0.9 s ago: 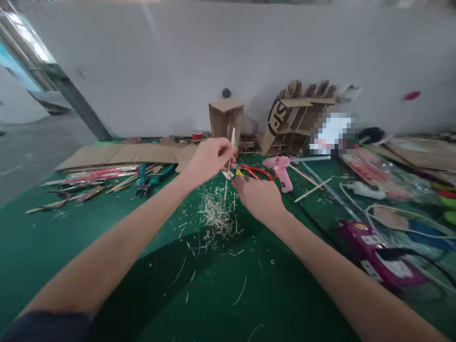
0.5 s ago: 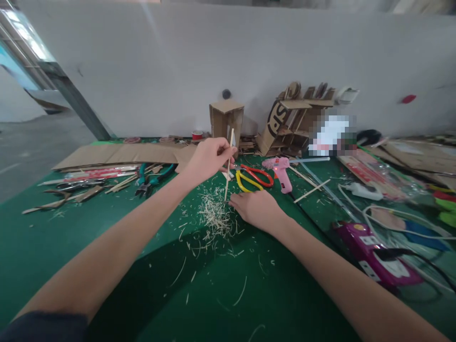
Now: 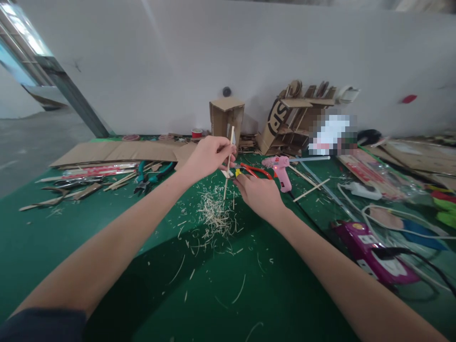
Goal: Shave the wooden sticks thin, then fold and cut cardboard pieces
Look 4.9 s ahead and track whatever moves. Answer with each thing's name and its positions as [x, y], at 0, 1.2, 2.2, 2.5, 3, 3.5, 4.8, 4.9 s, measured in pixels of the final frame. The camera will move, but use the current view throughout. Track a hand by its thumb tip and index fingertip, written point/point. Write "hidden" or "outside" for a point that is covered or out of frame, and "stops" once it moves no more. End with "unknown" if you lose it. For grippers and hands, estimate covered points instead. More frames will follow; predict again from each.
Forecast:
right hand: [236, 181]/[240, 181] [234, 185]/[239, 187] [235, 200]/[238, 201] [235, 185]/[238, 185] [234, 185]/[238, 185] [235, 197]/[235, 198] [234, 198]/[235, 198] [237, 199]/[235, 200]

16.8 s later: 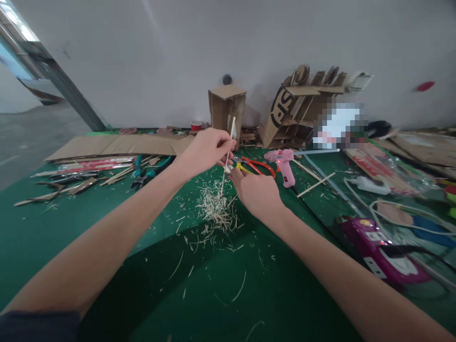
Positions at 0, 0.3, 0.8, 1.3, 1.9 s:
right hand: [233, 177]/[236, 175] [230, 189]/[235, 190] [230, 191]/[235, 194] [230, 191]/[236, 194] [231, 188]/[236, 190]

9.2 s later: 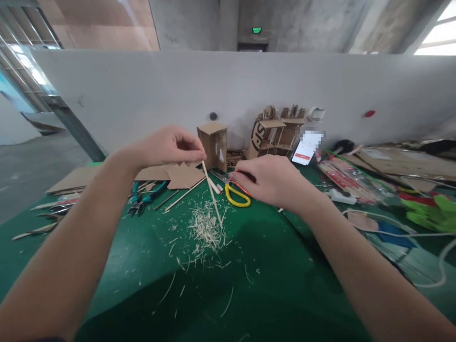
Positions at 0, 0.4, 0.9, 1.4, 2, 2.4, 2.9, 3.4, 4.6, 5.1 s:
thin wooden stick: [212, 192] [220, 189] [217, 193] [217, 195] [216, 192] [214, 192] [214, 194] [214, 192] hidden [171, 200]
small craft knife: [231, 178] [220, 168] [222, 178] [224, 176] [226, 181] [225, 184] [221, 205] [221, 206] [229, 210] [229, 210]
thin wooden stick: [185, 194] [185, 194] [185, 194] [185, 194] [185, 194] [185, 194] [185, 194] [185, 194] [185, 194] [191, 173]
left hand: [206, 157]/[202, 162] [215, 162]/[210, 171] [221, 168]/[214, 178] [220, 165]/[218, 177] [219, 165]/[218, 176] [219, 163]/[224, 174] stops
right hand: [232, 176]/[245, 187] [219, 167]/[231, 174] [221, 178]/[232, 181] [225, 182]/[237, 186] [226, 189]/[236, 193] [226, 190]/[235, 194] [223, 201]/[234, 205] [224, 207]/[234, 211] [230, 211]/[232, 214] [231, 211]/[231, 213]

